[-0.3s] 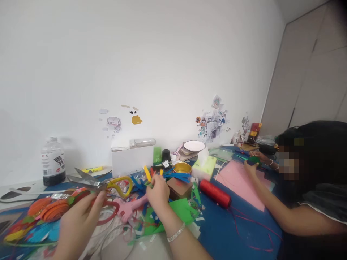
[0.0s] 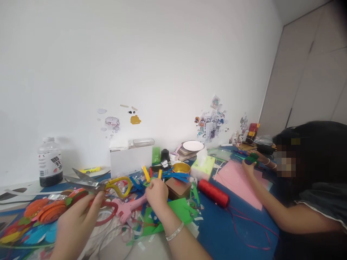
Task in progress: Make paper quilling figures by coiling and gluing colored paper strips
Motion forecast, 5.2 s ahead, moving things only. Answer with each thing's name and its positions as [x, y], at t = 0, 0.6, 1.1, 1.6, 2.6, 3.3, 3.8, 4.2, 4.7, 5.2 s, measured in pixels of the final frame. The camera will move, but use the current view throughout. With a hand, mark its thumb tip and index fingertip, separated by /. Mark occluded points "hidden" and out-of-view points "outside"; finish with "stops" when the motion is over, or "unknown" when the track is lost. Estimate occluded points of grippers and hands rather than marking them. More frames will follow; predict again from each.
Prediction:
scissors with red and yellow handles: [99, 189] [98, 188] [111, 192] [131, 187] [119, 197] [122, 193] [121, 194] [121, 194] [123, 193] [125, 194]
small clear tape roll: hidden hidden hidden [98, 199] [94, 187] [95, 187] [94, 191] [94, 188] [99, 190] [102, 191]
left hand: [103, 197]/[103, 206] [104, 195]/[102, 204] [111, 196]/[108, 210] [94, 190]/[99, 184] [93, 188]/[93, 176] [96, 188]/[94, 178] [95, 188]/[96, 180] [95, 189]/[93, 180] [99, 191]/[101, 181] [103, 192]/[105, 183]
right hand: [151, 186]/[150, 190] [148, 186]/[145, 185] [120, 210]/[121, 188] [124, 203]/[126, 188] [116, 205]/[117, 199] [121, 204]/[126, 191] [121, 205]/[126, 192] [122, 205]/[128, 192] [123, 205]/[128, 193] [122, 207]/[128, 196]

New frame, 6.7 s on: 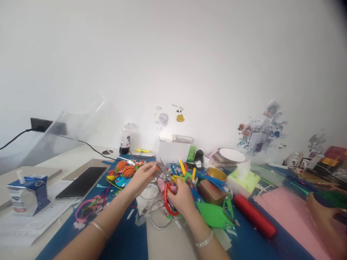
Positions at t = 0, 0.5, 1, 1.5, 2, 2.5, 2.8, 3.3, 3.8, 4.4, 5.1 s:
scissors with red and yellow handles: [169, 178] [169, 177] [177, 178] [180, 174] [168, 179] stops
small clear tape roll: [158, 169] [158, 170] [160, 171] [158, 171] [152, 163] [152, 163] [153, 162] [151, 163] [149, 164] [149, 166] [146, 167]
left hand: [157, 166]/[161, 165] [157, 164]/[162, 165] [160, 166]/[163, 166] [158, 167]/[160, 170] [151, 162]/[154, 158] [151, 162]/[154, 157] [152, 163]/[153, 158] [150, 161]/[154, 159] [150, 162]/[152, 159] [149, 163]/[152, 161] [147, 164]/[149, 166]
right hand: [168, 187]/[172, 185] [171, 185]/[172, 184] [178, 183]/[180, 181] [180, 178]/[183, 175] [170, 187]/[172, 180] [169, 188]/[170, 184] [170, 188]/[172, 188] [169, 187]/[171, 189] [169, 188]/[170, 184] [169, 189]/[170, 185] [170, 189]/[173, 181]

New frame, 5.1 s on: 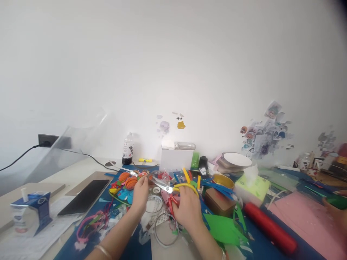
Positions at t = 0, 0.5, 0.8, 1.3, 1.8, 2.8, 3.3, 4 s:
left hand: [150, 174]/[152, 176] [149, 175]/[151, 175] [151, 175]/[154, 176] [150, 174]/[154, 176] [151, 173]/[155, 172] [151, 170]/[153, 165] [151, 171]/[154, 166] [151, 173]/[155, 169]
right hand: [175, 200]/[177, 190] [173, 202]/[175, 195] [174, 201]/[176, 196] [170, 206]/[174, 204] [171, 206]/[173, 207] [172, 199]/[176, 200] [172, 200]/[177, 201] [170, 203]/[172, 206]

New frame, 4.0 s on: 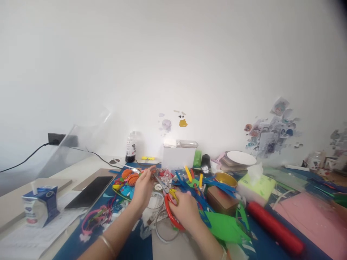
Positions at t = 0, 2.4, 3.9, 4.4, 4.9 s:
scissors with red and yellow handles: [167, 191] [174, 183] [176, 192] [177, 190] [178, 189]
small clear tape roll: [154, 173] hidden [161, 185] stops
right hand: [171, 200]/[173, 203] [178, 193]/[180, 189] [181, 198]/[180, 192] unknown

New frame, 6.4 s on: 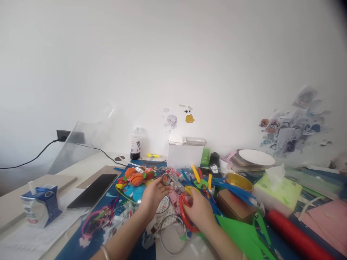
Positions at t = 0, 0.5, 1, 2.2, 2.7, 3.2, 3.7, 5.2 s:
scissors with red and yellow handles: [182, 189] [181, 190] [180, 191] [181, 190] [180, 191] [181, 190] [182, 189] [189, 210]
green and purple quilled paper figure: [336, 198] [336, 198] [336, 198] [336, 198] [336, 198] [336, 198] [336, 198] [327, 238]
left hand: [165, 178]/[167, 180] [160, 174]/[161, 172] [159, 174]/[162, 174] [159, 175]/[163, 178] [161, 174]/[163, 179] [162, 176]/[164, 173] [161, 176]/[163, 172] [167, 186]/[168, 186]
right hand: [183, 199]/[185, 190] [184, 198]/[185, 191] [183, 201]/[186, 197] [185, 201]/[187, 198] [182, 202]/[182, 198] [186, 199]/[187, 196] [186, 198]/[186, 196] [325, 234]/[315, 216]

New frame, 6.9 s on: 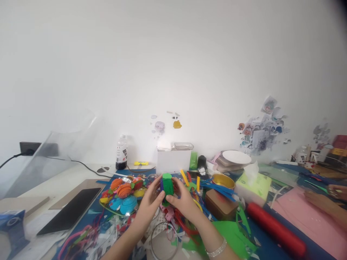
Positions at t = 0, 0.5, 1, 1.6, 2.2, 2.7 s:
left hand: [164, 188]/[162, 176] [161, 185]/[161, 177] [164, 190]/[163, 176] [164, 187]/[162, 179] [153, 181]/[159, 174] [157, 184]/[159, 174]
right hand: [166, 197]/[169, 177] [166, 196]/[169, 176] [167, 193]/[170, 175] [162, 202]/[166, 179] [162, 204]/[166, 179] [169, 192]/[170, 177]

